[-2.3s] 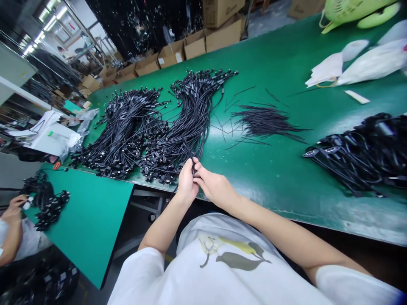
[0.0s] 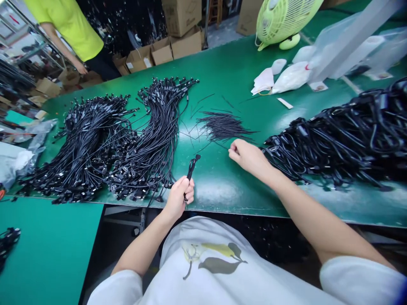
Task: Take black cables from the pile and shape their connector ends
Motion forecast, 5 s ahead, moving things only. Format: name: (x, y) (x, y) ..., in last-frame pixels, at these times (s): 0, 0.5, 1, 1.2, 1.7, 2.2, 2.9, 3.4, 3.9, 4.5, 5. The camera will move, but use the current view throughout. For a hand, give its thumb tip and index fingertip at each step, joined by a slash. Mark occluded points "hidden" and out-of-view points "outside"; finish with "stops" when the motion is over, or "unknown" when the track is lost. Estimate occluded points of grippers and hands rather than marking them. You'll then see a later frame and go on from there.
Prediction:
black cable with connectors: (190, 173) (189, 175) (189, 178) (188, 193) (184, 168) (184, 187) (184, 175) (271, 159) (271, 164) hidden hidden
thin black twist tie: (221, 145) (193, 178) (188, 175) (186, 174) (182, 172) (183, 191) (190, 181) hidden hidden hidden hidden
left hand: (191, 178)/(192, 185) (190, 178)/(197, 176) (193, 183)/(197, 178) (195, 191)/(198, 187) (181, 170)/(189, 166) unknown
right hand: (229, 153)/(230, 153) (196, 180)/(193, 176) (192, 193)/(187, 189) (195, 193)/(194, 192) (187, 174)/(188, 179) (188, 186)/(192, 193) (196, 180)/(203, 186) (251, 160)/(256, 150) (262, 153)/(260, 129) (155, 130)/(164, 132) (158, 147)/(160, 151)

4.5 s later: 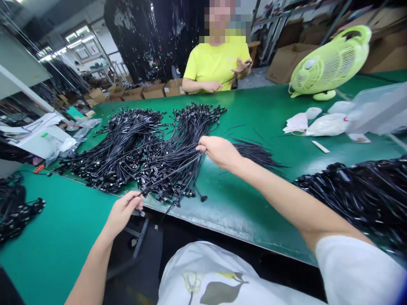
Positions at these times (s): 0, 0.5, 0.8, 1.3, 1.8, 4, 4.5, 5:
black cable with connectors: (177, 170) (174, 176) (166, 162) (172, 163) (205, 162) hidden hidden (242, 201)
left hand: (144, 195)/(145, 198) (128, 199)/(130, 208) (102, 210)/(105, 223) (120, 209)/(123, 221) (146, 197)/(148, 207) unknown
right hand: (197, 141)/(202, 145) (197, 155)/(197, 160) (203, 139)/(206, 144) (211, 142)/(214, 146) (222, 129)/(220, 137) unknown

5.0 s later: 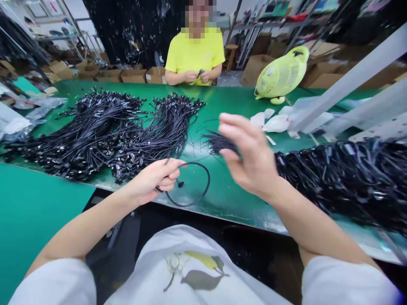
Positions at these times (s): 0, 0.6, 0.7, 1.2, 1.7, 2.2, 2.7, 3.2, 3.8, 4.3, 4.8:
black cable with connectors: (207, 176) (176, 174) (176, 180) (176, 200) (170, 174) (181, 182) (186, 176) (189, 176) (190, 179) (194, 189) (196, 192)
left hand: (181, 163)/(186, 167) (164, 174)/(173, 177) (166, 180)/(174, 183) (169, 202)/(173, 210) (148, 184)/(157, 176) (181, 184)/(184, 187) (181, 172)/(184, 184) (174, 171)/(182, 178) (194, 188)/(193, 190) (197, 181)/(201, 195) (196, 193)/(192, 201)

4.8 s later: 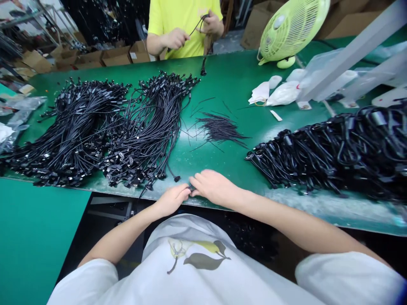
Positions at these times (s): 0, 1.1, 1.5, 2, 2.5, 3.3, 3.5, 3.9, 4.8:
black cable with connectors: (191, 188) (186, 172) (189, 173) (182, 192) (185, 195) (177, 186) (177, 187) (186, 171) (208, 174)
thin black twist tie: hidden (216, 154) (191, 178) hidden hidden (178, 181) (181, 179) (186, 174) hidden
left hand: (191, 190)/(187, 197) (186, 174)/(187, 181) (190, 177)/(195, 174) (191, 185)/(189, 190) (191, 190)/(189, 193) (179, 176)/(186, 178) (175, 174)/(183, 184) (188, 181)/(191, 169) (208, 179)/(208, 182)
right hand: (189, 193)/(193, 186) (222, 153)/(223, 153) (194, 182)/(192, 181) (189, 190)/(185, 187) (188, 189)/(192, 192) (181, 184)/(184, 192) (179, 187)/(185, 195) (187, 175)/(191, 183) (203, 168)/(206, 161)

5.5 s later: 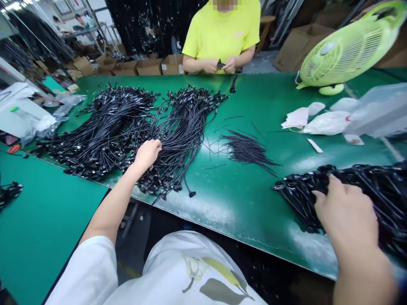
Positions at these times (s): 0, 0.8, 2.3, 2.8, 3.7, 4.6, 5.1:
black cable with connectors: hidden hidden (184, 157) (194, 149) (190, 181) (201, 179) (209, 185)
left hand: (160, 147)/(161, 147) (147, 150)/(149, 144) (178, 157)/(177, 155) (174, 166)/(175, 173) (182, 193)/(189, 195) (191, 183)/(195, 190) (184, 172)/(183, 190)
right hand: (314, 186)/(328, 165) (199, 154)/(188, 149) (195, 156)/(191, 155) (209, 129)/(206, 131) (197, 175)/(207, 175) (203, 185)/(205, 178) (206, 171)/(204, 175)

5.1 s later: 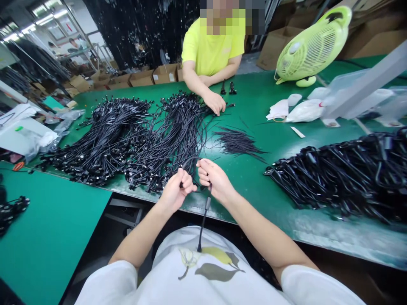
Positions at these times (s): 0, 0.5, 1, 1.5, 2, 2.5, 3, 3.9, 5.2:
black cable with connectors: (202, 174) (168, 157) (187, 178) (194, 186) (204, 192) (197, 185) (209, 203) (205, 179) (204, 174)
thin black twist tie: hidden hidden hidden hidden hidden hidden hidden (203, 186) (204, 173)
left hand: (179, 165)/(180, 182) (142, 157)/(152, 155) (184, 185)/(189, 192) (194, 189)/(195, 198) (205, 193)/(207, 204) (200, 189)/(198, 196) (208, 202)/(207, 211) (202, 183)/(207, 181) (197, 179)/(207, 191)
right hand: (198, 162)/(198, 167) (211, 191)/(203, 185) (205, 172)/(195, 166) (198, 173)/(195, 175) (199, 164)/(199, 174) (200, 183)/(195, 178) (209, 208)/(215, 210) (205, 191)/(204, 193) (205, 172)/(206, 180)

